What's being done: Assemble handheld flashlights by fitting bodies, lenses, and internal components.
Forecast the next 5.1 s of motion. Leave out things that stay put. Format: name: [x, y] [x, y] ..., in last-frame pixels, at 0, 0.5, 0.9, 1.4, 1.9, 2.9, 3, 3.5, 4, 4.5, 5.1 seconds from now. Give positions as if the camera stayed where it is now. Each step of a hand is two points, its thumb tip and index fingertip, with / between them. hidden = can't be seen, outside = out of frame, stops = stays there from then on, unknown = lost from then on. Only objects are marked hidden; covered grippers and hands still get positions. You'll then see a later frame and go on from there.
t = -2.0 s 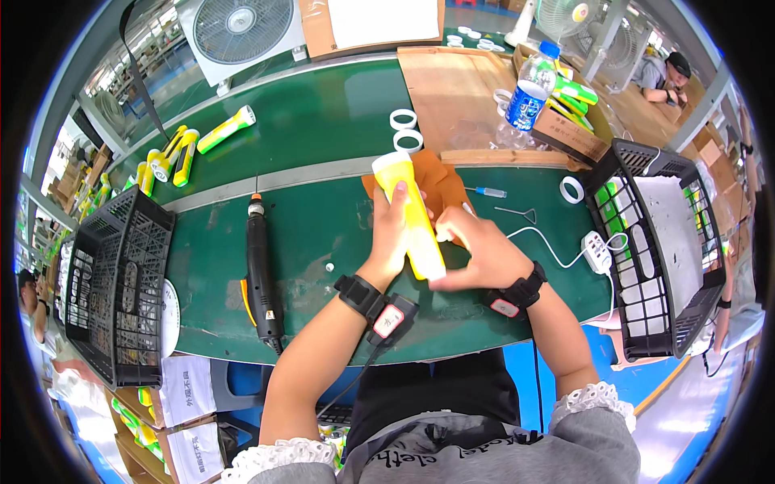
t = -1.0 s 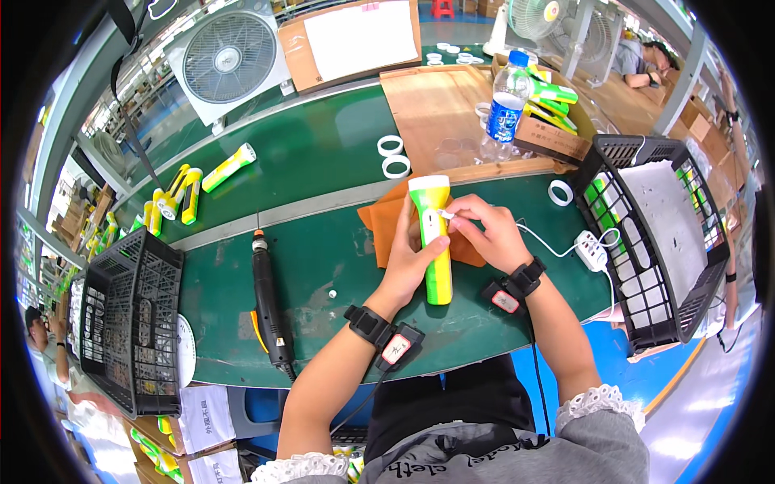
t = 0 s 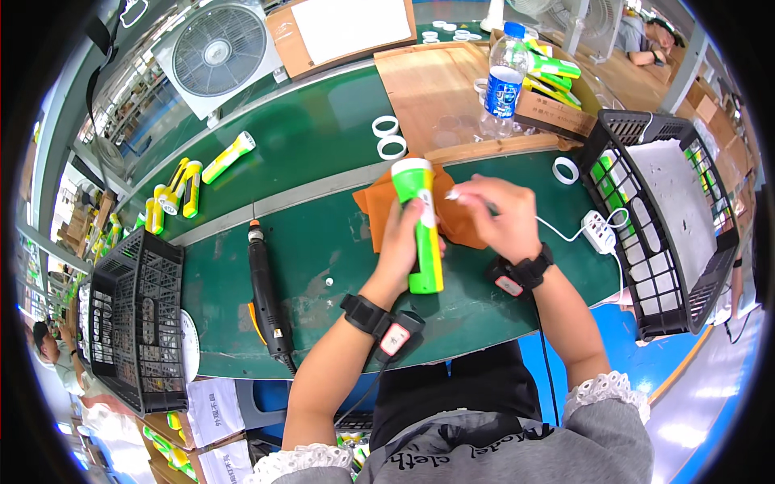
yellow and green flashlight: [420, 226] [379, 219] [398, 164] [711, 244] [636, 206] [654, 231] [654, 231] hidden hidden hidden hidden
yellow and green flashlight: [228, 157] [228, 157] [228, 157] [228, 157] [266, 120] [388, 233] [387, 233] [369, 229] [391, 230] [417, 227] [419, 225]
left hand: [415, 199]/[424, 202] [362, 191]/[392, 190] [386, 169]/[384, 165] [248, 177]/[236, 142] [275, 143]/[262, 127] [393, 199]/[403, 204] [389, 198]/[401, 205] [372, 198]/[386, 190] [401, 202]/[409, 198] [448, 234]/[407, 184] [455, 247]/[404, 180]
right hand: [460, 199]/[458, 194] [428, 253]/[400, 237] [429, 229]/[440, 188] [686, 276]/[687, 257] [647, 236]/[653, 221] [425, 319]/[427, 300] [430, 335]/[433, 321] [418, 279]/[421, 241] [452, 229]/[456, 210] [452, 198]/[455, 190] [449, 204]/[449, 202]

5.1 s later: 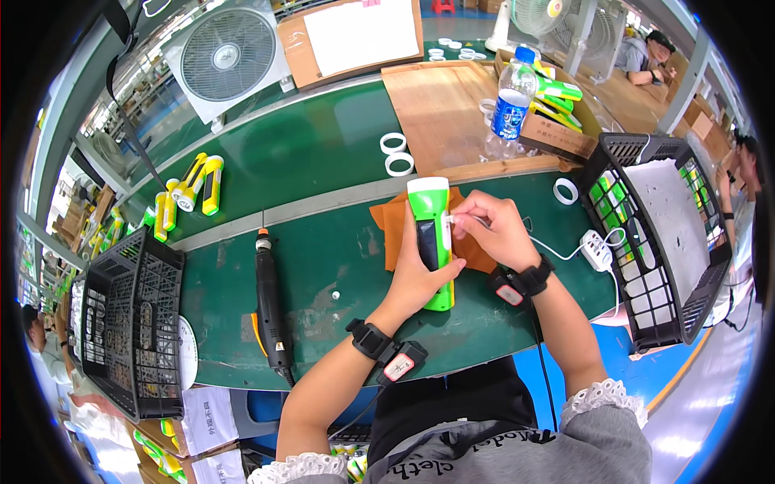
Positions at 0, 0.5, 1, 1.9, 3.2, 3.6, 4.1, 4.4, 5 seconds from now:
yellow and green flashlight: [434, 243] [386, 228] [405, 231] [438, 264] [441, 266] [441, 271] [430, 259] [494, 217] [639, 229]
yellow and green flashlight: [212, 185] [212, 185] [212, 185] [212, 185] [212, 185] [212, 185] [212, 185] [212, 185] [226, 175]
white charging cable: [540, 243] [566, 267] [542, 237] stops
orange cloth: [460, 242] [460, 242] [441, 217] [499, 249] [504, 255] [503, 263] [481, 256] [476, 261] [458, 248]
left hand: [460, 264]/[412, 198] [383, 222]/[395, 206] [392, 220]/[420, 210] [434, 251]/[457, 250] [433, 250]/[463, 258] [436, 259]/[460, 255] [423, 248]/[448, 240] [443, 217]/[446, 182] [240, 170]/[230, 170]
right hand: [456, 223]/[456, 221] [489, 196]/[493, 196] [448, 224]/[458, 212] [463, 219]/[455, 203] [481, 211]/[460, 191] [473, 225]/[454, 208] [468, 215]/[452, 186] [470, 240]/[465, 190] [641, 245]/[652, 220]

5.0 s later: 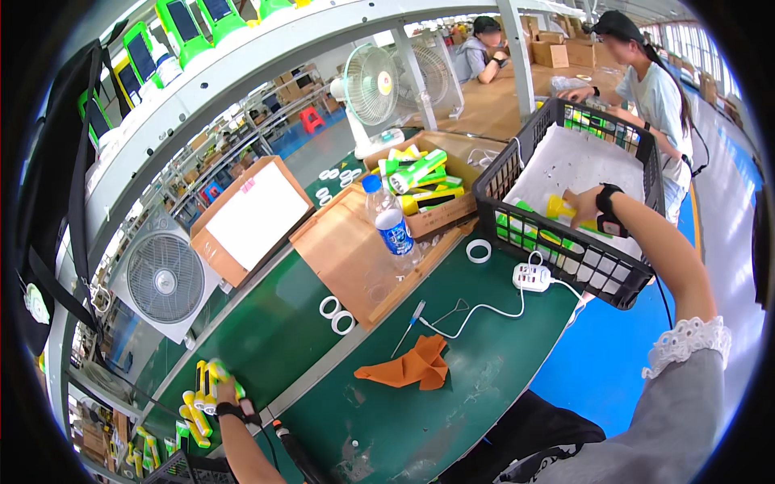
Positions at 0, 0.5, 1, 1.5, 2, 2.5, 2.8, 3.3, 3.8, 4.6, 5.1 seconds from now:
yellow and green flashlight: [569, 212] [566, 222] [563, 233] stops
yellow and green flashlight: [225, 379] [298, 341] [376, 387] [373, 391] [378, 389] [385, 380] [398, 370] [398, 367] [371, 372] [491, 369] [590, 200]
white charging cable: [478, 306] [478, 306] [478, 306] [478, 306] [478, 306] [510, 309] [473, 314] stops
left hand: [234, 370]/[225, 372] [316, 349]/[321, 325] [369, 357]/[375, 354] [365, 358]/[375, 353] [367, 364]/[370, 358] [379, 362]/[382, 355] [420, 365]/[379, 341] [422, 370]/[373, 345] [353, 368]/[372, 350] [447, 384]/[430, 344] [241, 395]/[216, 384]
right hand: [576, 229]/[572, 198] [436, 231]/[419, 217] [420, 410]/[392, 387] [438, 410]/[429, 405] [407, 390]/[401, 366] [422, 308]/[417, 300] [405, 349]/[397, 343] [406, 347]/[404, 344] [407, 362]/[384, 363] [443, 370]/[429, 354] [613, 225]/[612, 196]

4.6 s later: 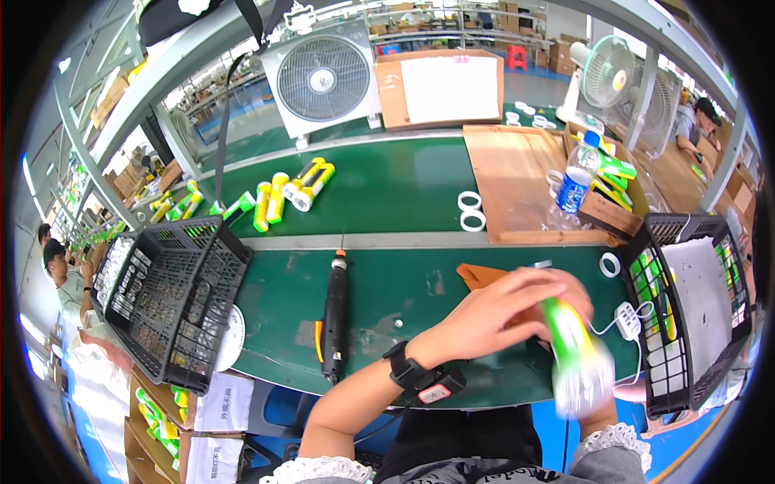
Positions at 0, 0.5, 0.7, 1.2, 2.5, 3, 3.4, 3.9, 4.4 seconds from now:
yellow and green flashlight: [574, 351] [694, 305] [686, 309] [683, 292] stops
yellow and green flashlight: [303, 178] [303, 178] [318, 169] [424, 207] [491, 282] [470, 272] [477, 286] [493, 280] [499, 284]
white charging cable: [599, 332] [599, 332] [599, 332] [599, 332] [599, 332] [599, 332] [582, 310] [583, 298] [583, 299]
left hand: [541, 333]/[560, 288] [304, 217]/[289, 194] [313, 197]/[303, 180] [380, 162]/[407, 171] [472, 267]/[473, 271] [460, 248]/[467, 252] [473, 261]/[474, 266] [484, 278]/[484, 257] [502, 297]/[479, 250]
right hand: [533, 321]/[543, 298] [692, 339]/[707, 319] [683, 335]/[696, 323] [676, 239]/[677, 215] [474, 348]/[485, 333] [480, 346]/[481, 306] [529, 253]/[532, 249] [525, 262]/[527, 251] [509, 274]/[509, 266]

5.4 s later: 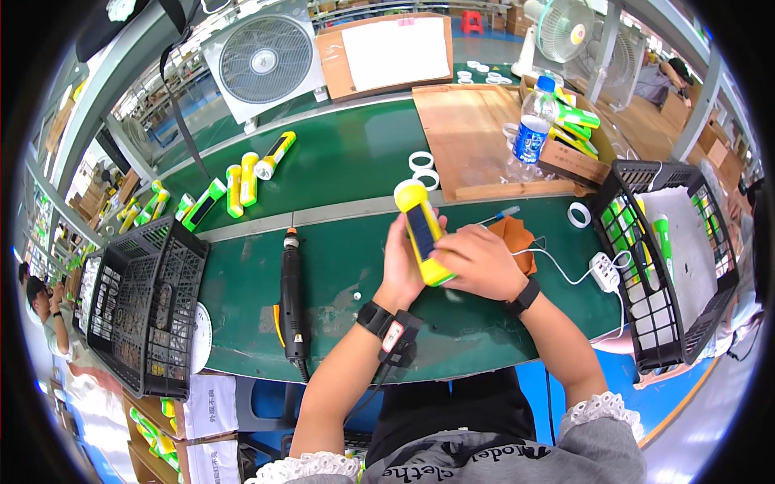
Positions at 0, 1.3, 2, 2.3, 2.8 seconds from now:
yellow and green flashlight: [424, 234] [669, 253] [707, 263] stops
yellow and green flashlight: [275, 155] [287, 134] [426, 245] [445, 247] [446, 249]
left hand: [404, 212]/[428, 211] [300, 144]/[281, 134] [444, 216]/[432, 212] stops
right hand: [445, 275]/[441, 261] [672, 279]/[681, 258] [572, 210]/[560, 188] [457, 297]/[448, 254] [461, 324]/[467, 306]

